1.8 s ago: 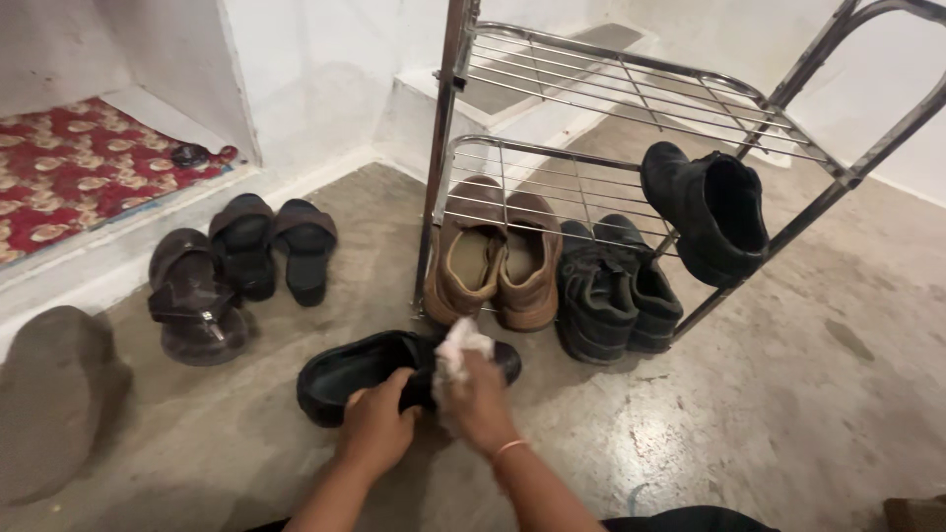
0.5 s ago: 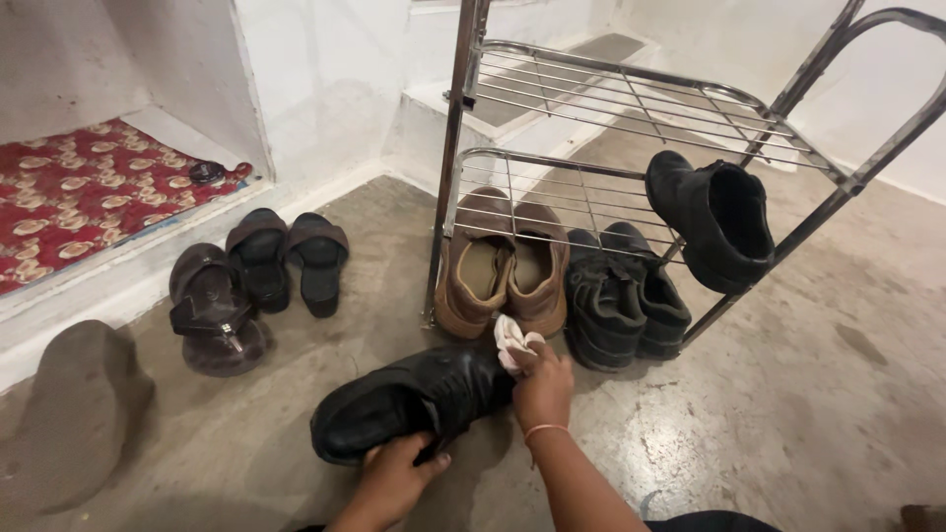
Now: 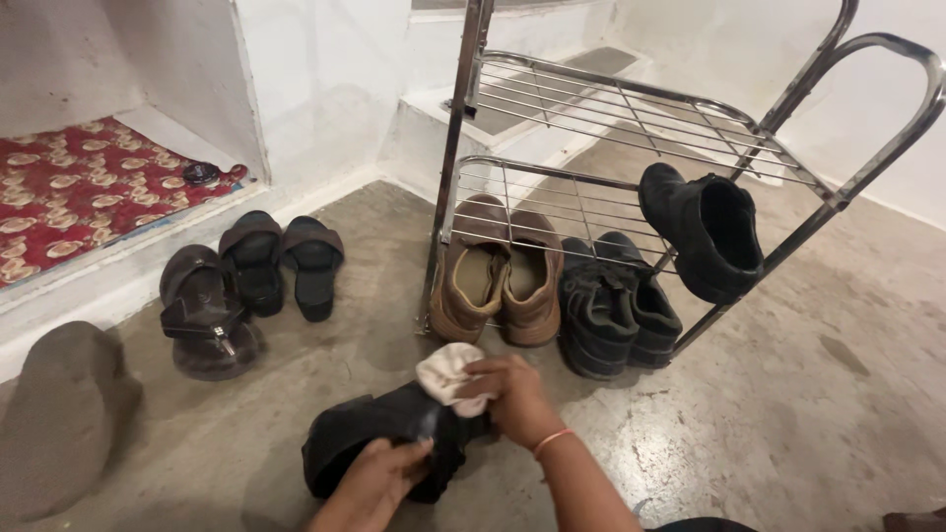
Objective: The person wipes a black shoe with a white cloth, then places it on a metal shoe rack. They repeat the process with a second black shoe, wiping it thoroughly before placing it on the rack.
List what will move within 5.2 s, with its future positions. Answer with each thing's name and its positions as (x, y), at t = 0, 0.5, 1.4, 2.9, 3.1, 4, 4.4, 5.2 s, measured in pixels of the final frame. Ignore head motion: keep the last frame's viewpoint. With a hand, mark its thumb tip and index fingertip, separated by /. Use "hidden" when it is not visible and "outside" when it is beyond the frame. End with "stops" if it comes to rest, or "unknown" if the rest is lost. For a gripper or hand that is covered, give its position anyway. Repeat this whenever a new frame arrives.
black leather lace-up shoe: (402, 429) (410, 442) (412, 435) (421, 421) (417, 446) (417, 419) (392, 400) (394, 416)
white cloth: (451, 375) (398, 393) (358, 402) (510, 387) (412, 394) (508, 371) (419, 348) (418, 360)
left hand: (423, 437)/(427, 427) (425, 450)/(428, 429) (434, 451)/(426, 421) (428, 450)/(422, 429) (434, 455)/(438, 443) (445, 448)/(442, 418) (360, 373)/(396, 364) (372, 380)/(419, 370)
right hand: (494, 397)/(458, 387) (433, 430)/(405, 410) (372, 431)/(354, 409) (509, 410)/(491, 370) (412, 436)/(399, 406) (498, 382)/(500, 362) (403, 395)/(397, 360) (438, 392)/(426, 364)

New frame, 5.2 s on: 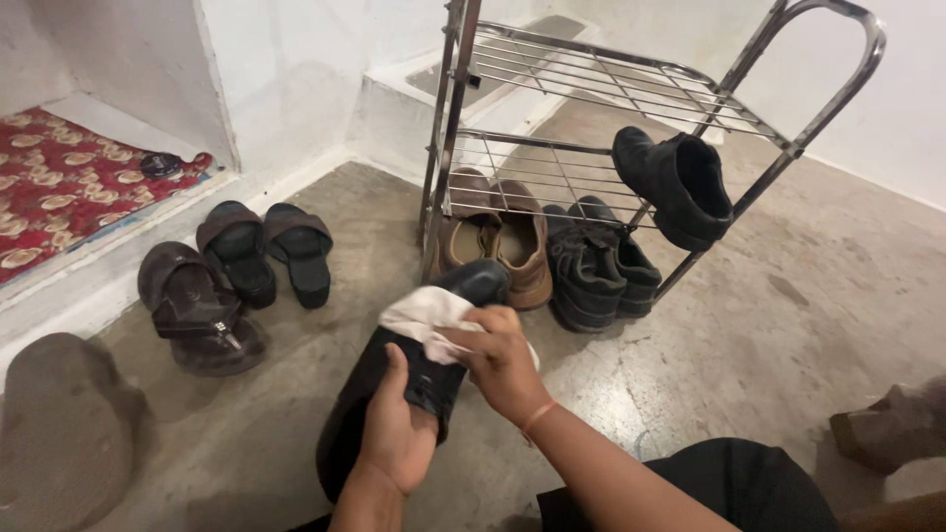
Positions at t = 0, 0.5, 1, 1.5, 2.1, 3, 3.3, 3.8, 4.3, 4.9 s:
black leather lace-up shoe: (414, 377) (403, 370) (405, 368) (421, 367) (409, 356) (397, 367) (403, 362) (406, 370) (422, 359) (404, 364)
white cloth: (432, 321) (436, 320) (426, 315) (435, 307) (493, 315) (446, 346) (443, 312) (461, 283) (490, 252) (444, 285)
left hand: (390, 345)/(430, 331) (376, 354)/(417, 337) (374, 352)/(412, 338) (392, 352)/(428, 340) (363, 350)/(405, 334) (362, 351)/(411, 340) (383, 351)/(422, 342) (388, 352)/(423, 342) (408, 360)/(429, 345) (439, 377)/(450, 385)
right hand: (454, 349)/(442, 323) (461, 353)/(444, 330) (449, 342)/(429, 323) (466, 338)/(440, 319) (500, 350)/(511, 313) (473, 384)/(446, 365) (453, 356)/(438, 321) (463, 320)/(465, 281) (492, 255)/(506, 235) (457, 323)/(435, 295)

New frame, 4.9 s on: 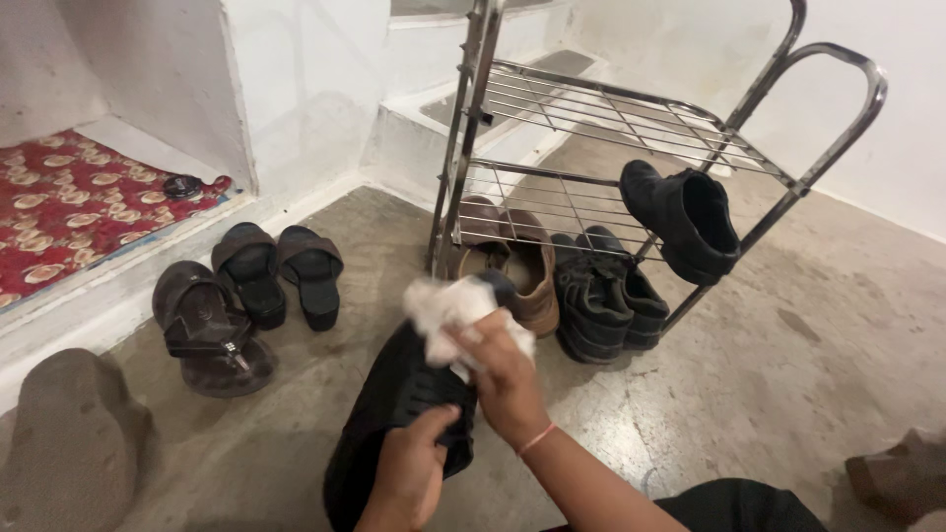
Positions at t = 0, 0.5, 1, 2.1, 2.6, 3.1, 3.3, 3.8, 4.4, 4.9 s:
black leather lace-up shoe: (414, 393) (415, 401) (416, 405) (375, 443) (428, 383) (547, 358) (558, 354) (528, 371) (529, 375) (529, 354)
white cloth: (458, 316) (464, 346) (430, 374) (401, 387) (420, 310) (547, 273) (564, 269) (572, 283) (581, 302) (571, 329)
left hand: (448, 407)/(458, 416) (459, 423)/(460, 402) (365, 388)/(429, 367) (450, 466)/(445, 455) (514, 372)/(509, 343) (570, 398)/(566, 363) (565, 371)/(570, 339) (528, 339)/(527, 318) (530, 348)/(522, 319) (498, 347)/(502, 305)
right hand: (469, 354)/(450, 326) (488, 380)/(459, 356) (444, 406)/(414, 388) (440, 420)/(403, 410) (434, 356)/(410, 335) (549, 269)/(557, 273) (559, 256)/(569, 268) (552, 301)/(554, 280) (565, 346)/(568, 310) (564, 286)/(545, 290)

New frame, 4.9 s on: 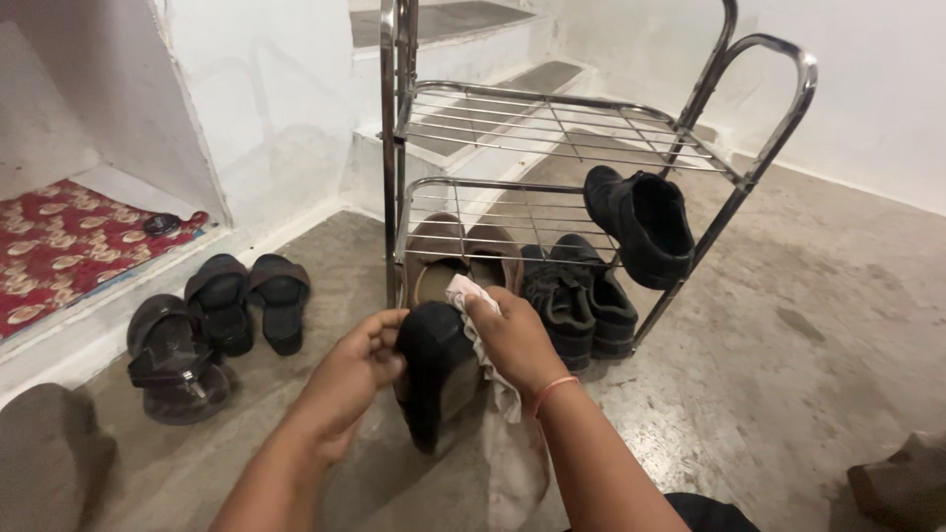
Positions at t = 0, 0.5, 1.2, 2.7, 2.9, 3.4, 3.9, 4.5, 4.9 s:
black leather lace-up shoe: (439, 366) (389, 373) (394, 376) (424, 368) (430, 360) (430, 360) (435, 366) (400, 377) (410, 369)
white cloth: (485, 340) (425, 323) (436, 328) (483, 430) (516, 335) (528, 355) (581, 299) (446, 394) (465, 360)
left hand: (404, 362)/(414, 319) (387, 288)/(365, 291) (415, 285)/(404, 287) (421, 282)/(401, 276) (434, 279)/(414, 265) (434, 282)/(414, 268) (448, 288)/(427, 287) (397, 305)/(384, 294) (423, 296)/(408, 290)
right hand: (472, 296)/(462, 301) (424, 346)/(419, 327) (434, 344)/(442, 320) (488, 361)/(492, 364) (559, 291)/(533, 286) (588, 337)/(553, 308) (687, 297)/(632, 248) (465, 374)/(462, 365) (471, 362)/(469, 346)

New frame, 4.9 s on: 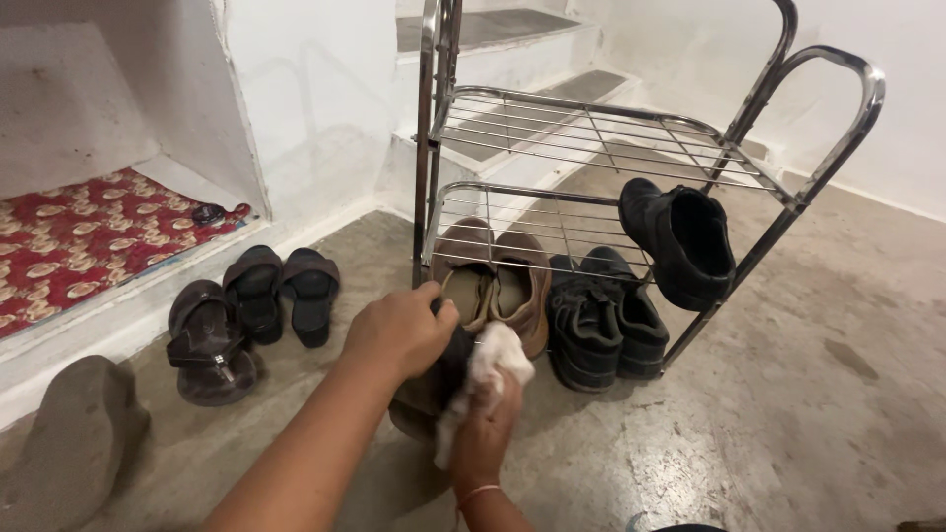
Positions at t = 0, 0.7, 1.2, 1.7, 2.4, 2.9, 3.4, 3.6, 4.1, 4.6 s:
black leather lace-up shoe: (432, 378) (443, 377) (379, 396) (351, 440) (357, 401) (343, 428) (373, 422) (365, 422) (395, 457) (389, 461)
white cloth: (488, 372) (483, 399) (487, 414) (487, 405) (370, 345) (376, 367) (428, 365) (430, 376) (448, 417) (432, 416)
left hand: (449, 306)/(435, 299) (453, 307)/(437, 299) (374, 365)/(344, 298) (339, 439)/(314, 427) (327, 373)/(367, 379) (296, 381)/(370, 365) (393, 419)/(408, 414) (390, 439)/(407, 414) (411, 433)/(409, 434) (409, 460)/(408, 439)
right hand: (493, 376)/(493, 358) (502, 375)/(486, 373) (512, 393)/(492, 388) (514, 368)/(481, 349) (329, 372)/(341, 349) (352, 392)/(360, 376) (423, 393)/(425, 374) (427, 395)/(425, 376) (437, 429)/(441, 412) (425, 412)/(425, 398)

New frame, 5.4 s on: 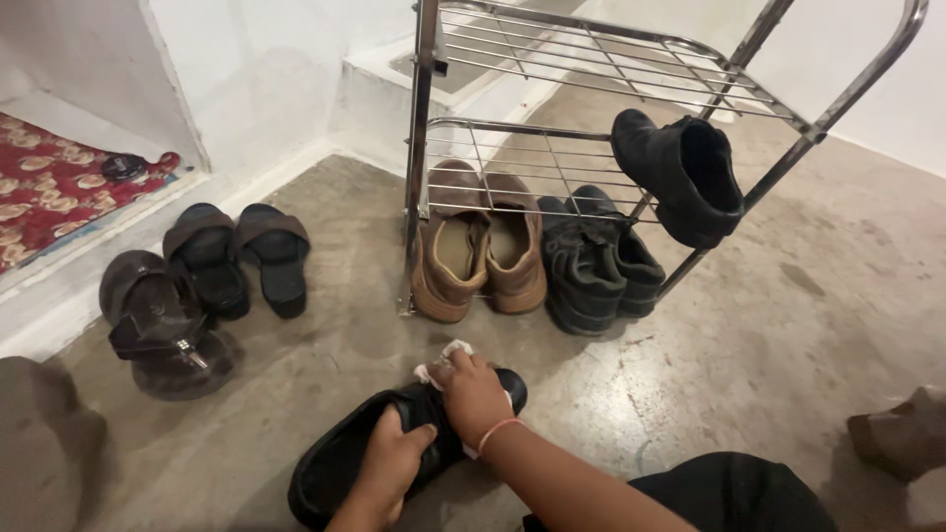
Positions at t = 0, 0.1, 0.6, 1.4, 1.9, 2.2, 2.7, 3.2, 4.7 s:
black leather lace-up shoe: (406, 436) (408, 433) (403, 437) (408, 433) (408, 432) (368, 377) (352, 379) (378, 378) (379, 383)
white cloth: (448, 364) (465, 367) (487, 372) (497, 360) (513, 383) (500, 374) (432, 364) (354, 369) (323, 354)
left hand: (434, 424)/(429, 401) (432, 423)/(429, 402) (432, 426)/(429, 405) (433, 425)/(428, 402) (440, 424)/(427, 398) (397, 417)/(380, 377) (394, 432)/(393, 403) (385, 408)/(387, 392) (392, 419)/(389, 424)
right hand: (448, 384)/(431, 371) (463, 398)/(445, 372) (489, 394)/(489, 370) (498, 382)/(492, 367) (512, 362)/(517, 347) (498, 356)/(491, 329) (445, 398)/(419, 364) (334, 416)/(308, 389) (266, 389)/(245, 368)

